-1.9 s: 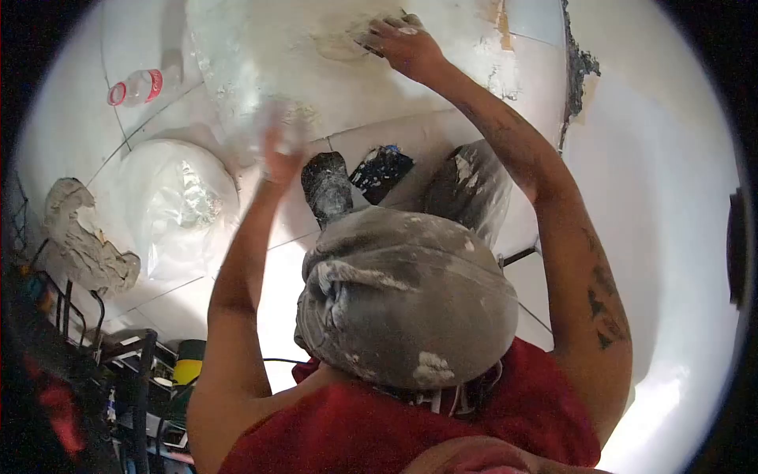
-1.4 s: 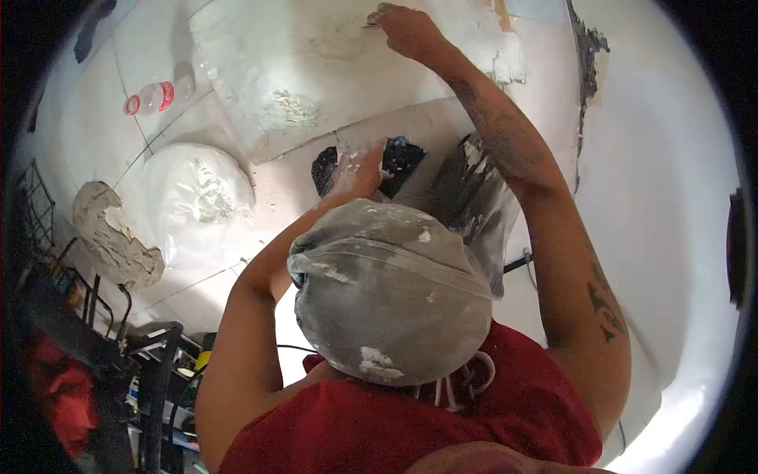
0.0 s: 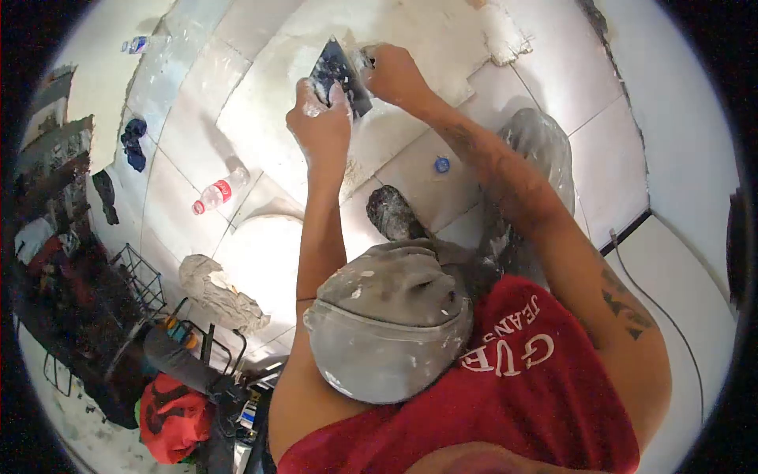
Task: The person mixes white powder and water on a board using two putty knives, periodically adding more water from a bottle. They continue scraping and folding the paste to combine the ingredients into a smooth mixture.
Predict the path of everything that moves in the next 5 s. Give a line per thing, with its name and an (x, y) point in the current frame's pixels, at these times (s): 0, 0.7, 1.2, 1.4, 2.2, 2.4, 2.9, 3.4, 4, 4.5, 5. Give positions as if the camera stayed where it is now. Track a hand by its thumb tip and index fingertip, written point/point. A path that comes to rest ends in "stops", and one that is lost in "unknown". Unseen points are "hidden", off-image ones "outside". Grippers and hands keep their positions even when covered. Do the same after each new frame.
dark blue putty knife: (339, 78) (320, 80) (317, 71) (311, 70) (325, 105) (327, 115) (321, 92) (338, 102) (416, 188) (429, 187) (429, 187)
silver metal putty knife: (362, 60) (340, 70) (324, 58) (309, 63) (325, 89) (338, 64) (357, 51) (342, 75) (387, 124) (383, 125) (336, 102)
left hand: (336, 88)/(321, 87) (310, 82)/(293, 77) (309, 86)/(300, 83) (302, 86)/(295, 84) (299, 105)/(305, 96) (301, 114)/(307, 108) (295, 118)/(287, 103) (308, 135)/(303, 119) (394, 191)/(378, 176) (407, 186)/(388, 161) (408, 187)/(390, 161)
right hand: (370, 70)/(371, 65) (354, 66)/(352, 53) (327, 47)/(323, 37) (308, 66)/(309, 53) (363, 102)/(330, 98) (360, 72)/(328, 68) (376, 42)/(357, 32) (367, 62)/(335, 67) (409, 134)/(388, 135) (401, 138)/(379, 136) (357, 105)/(338, 104)

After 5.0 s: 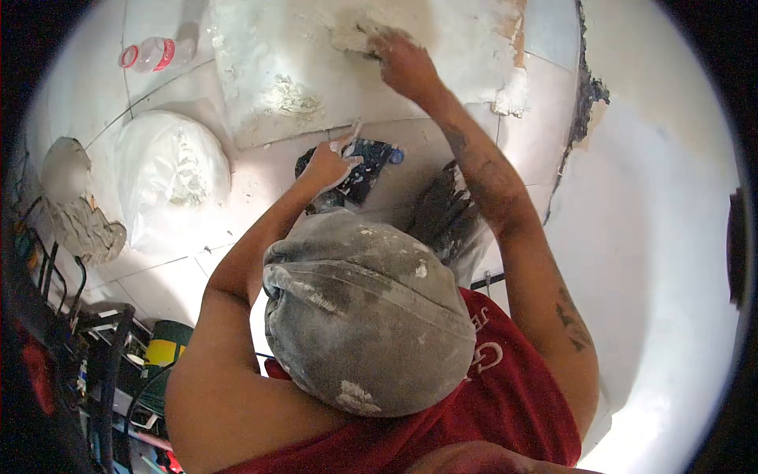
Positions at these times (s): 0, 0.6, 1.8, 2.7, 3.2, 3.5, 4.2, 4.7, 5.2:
dark blue putty knife: (362, 168) (362, 168) (361, 167) (361, 166) (363, 166) (363, 166) (355, 93) (386, 27) (358, 30)
silver metal putty knife: (368, 41) (385, 14) (391, 38) (383, 32) (387, 29) (385, 5) (409, 18) (409, 33) (395, 47)
left hand: (360, 161)/(356, 126) (358, 160)/(354, 125) (361, 159)/(358, 125) (364, 157)/(358, 123) (360, 160)/(357, 125) (362, 161)/(355, 128) (349, 87)/(329, 77) (386, 29)/(364, 12) (358, 22)/(337, 9)
right hand: (385, 59)/(370, 45) outside (402, 51)/(386, 37) (395, 43)/(383, 32) (400, 41)/(385, 29) (405, 8)/outside (425, 22)/(425, 17) (413, 27)/(414, 23) (414, 60)/(410, 48)

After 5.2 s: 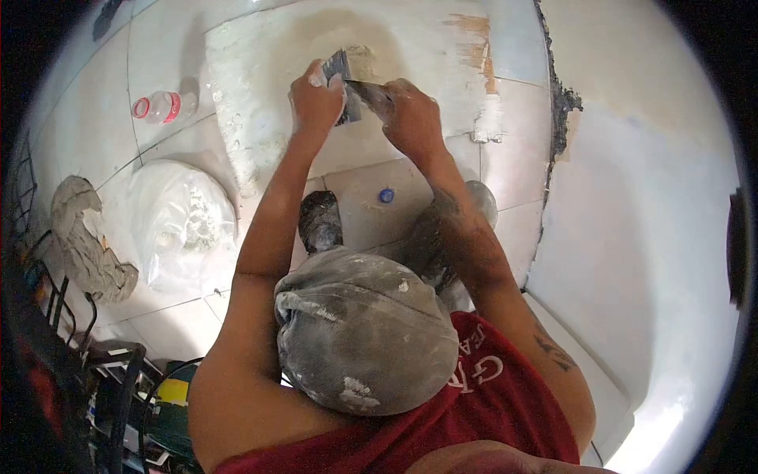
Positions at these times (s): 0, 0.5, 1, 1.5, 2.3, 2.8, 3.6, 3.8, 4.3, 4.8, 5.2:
dark blue putty knife: (340, 83) (372, 72) (369, 68) (366, 63) (327, 75) (346, 100) (360, 78) (353, 84) (334, 105) (341, 101) (349, 112)
silver metal putty knife: (372, 97) (402, 79) (395, 81) (387, 83) (421, 89) (373, 86) (385, 80) (427, 89) (378, 97) (374, 110) (382, 100)
left hand: (339, 76)/(320, 65) (379, 78)/(364, 60) (381, 81)/(376, 76) (370, 71)/(359, 57) (316, 56)/(302, 52) (343, 86)/(332, 80) (353, 90)/(350, 73) (348, 103)/(354, 92) (355, 130)/(360, 124) (356, 134)/(367, 126) (353, 142)/(361, 135)
right hand: (390, 107)/(385, 96) (409, 93)/(403, 89) (390, 108)/(385, 103) (393, 107)/(388, 105) (433, 105)/(431, 94) (398, 109)/(379, 91) (391, 101)/(382, 96) (439, 94)/(429, 85) (398, 108)/(378, 97) (393, 125)/(373, 111) (396, 111)/(379, 97)

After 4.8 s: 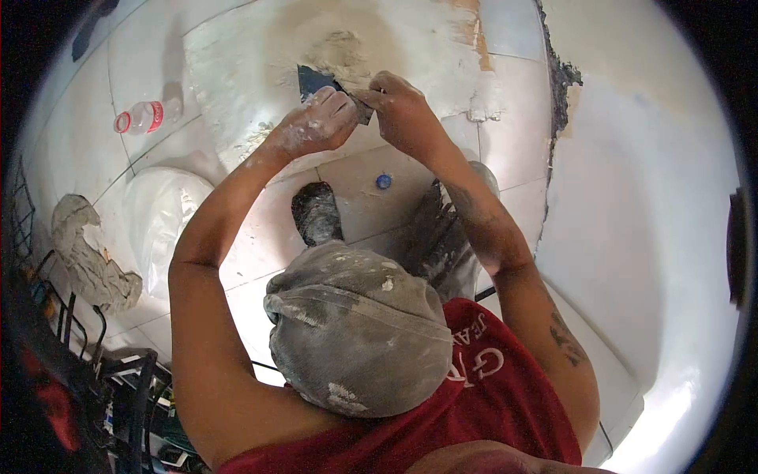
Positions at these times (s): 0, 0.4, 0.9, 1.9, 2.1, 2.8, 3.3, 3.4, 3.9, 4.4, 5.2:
dark blue putty knife: (324, 90) (334, 100) (360, 163) (352, 191) stops
silver metal putty knife: (359, 96) (367, 85) (376, 86) (363, 103) (358, 88) (366, 41) (383, 47) (387, 47) (420, 51) (394, 64) (368, 74)
left hand: (343, 122)/(354, 113) (341, 131)/(348, 123) (347, 178)/(345, 161) (349, 179)/(327, 146) (349, 179)/(328, 149) (346, 179)/(324, 142) (344, 178)/(327, 148) (344, 180)/(329, 151) (344, 177)/(336, 151) stops
right hand: (381, 109)/(359, 97) (383, 94)/(363, 82) (391, 88)/(377, 78) (362, 118)/(348, 109) (355, 104)/(341, 90) (370, 34)/(367, 26) (392, 37)/(390, 29) (394, 37)/(393, 29) (425, 42)/(429, 37) (396, 74)/(389, 60) (362, 88)/(358, 78)

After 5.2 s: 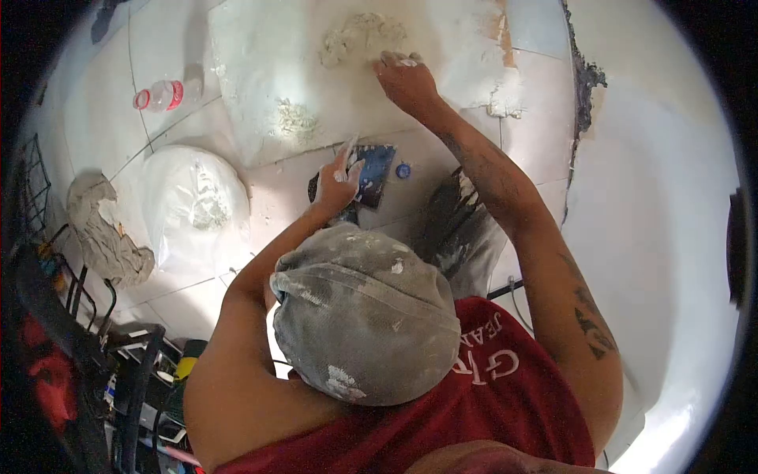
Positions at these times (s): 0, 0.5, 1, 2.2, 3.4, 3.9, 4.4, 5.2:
dark blue putty knife: (371, 173) (370, 173) (371, 173) (372, 175) (376, 50) (369, 47) (403, 38) (352, 38)
silver metal putty knife: (388, 60) (389, 54) (388, 56) (388, 34) (391, 58) (403, 56) (424, 46) (438, 59)
left hand: (362, 163)/(353, 138) (360, 163)/(353, 138) (363, 161)/(351, 137) (363, 164)/(349, 134) (381, 51)/(364, 40) (365, 38)/(351, 31) (400, 43)/(390, 31) (347, 16)/(330, 17)
right hand: (382, 74)/(378, 64) (391, 64)/(384, 49) (383, 68)/(381, 59) (396, 41)/(387, 37) (394, 61)/(400, 58) (425, 67)/(424, 55) (431, 61)/(426, 58) (455, 65)/(453, 57)

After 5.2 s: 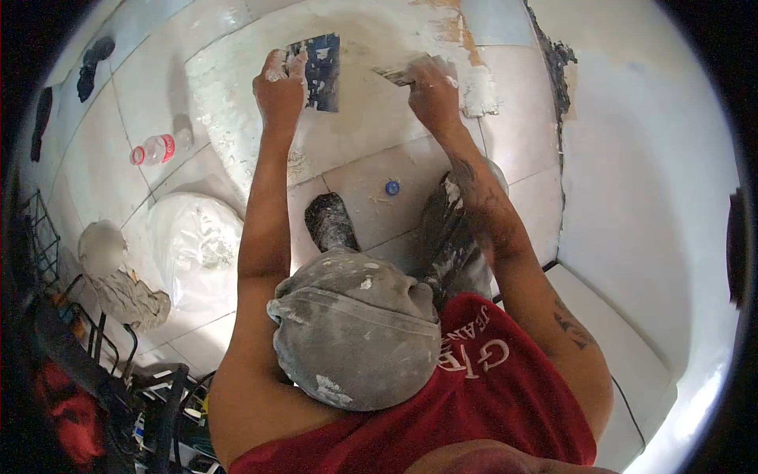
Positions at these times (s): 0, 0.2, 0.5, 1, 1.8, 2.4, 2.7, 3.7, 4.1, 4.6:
dark blue putty knife: (315, 72) (315, 58) (304, 81) (358, 58) (312, 73) (329, 100) (329, 104) (382, 130) (383, 83) (423, 43)
silver metal putty knife: (398, 75) (395, 64) (390, 76) (381, 55) (408, 59) (361, 84) (358, 78) (373, 57) (330, 66) (313, 71)
left hand: (305, 53)/(291, 56) (303, 41)/(284, 44) (284, 69)/(276, 76) (350, 76)/(347, 56) (309, 70)/(299, 68) (350, 124)/(352, 116) (349, 130)/(354, 118) (355, 115)/(355, 109) (321, 88)/(325, 79) (295, 83)/(300, 69)
right hand: (416, 77)/(411, 70) (410, 71)/(411, 64) (404, 76)/(405, 71) (388, 79)/(380, 75) (422, 67)/(430, 65) (378, 87)/(368, 75) (381, 77)/(376, 65) (386, 78)/(407, 82) (412, 98)/(431, 83) (432, 71)/(436, 66)

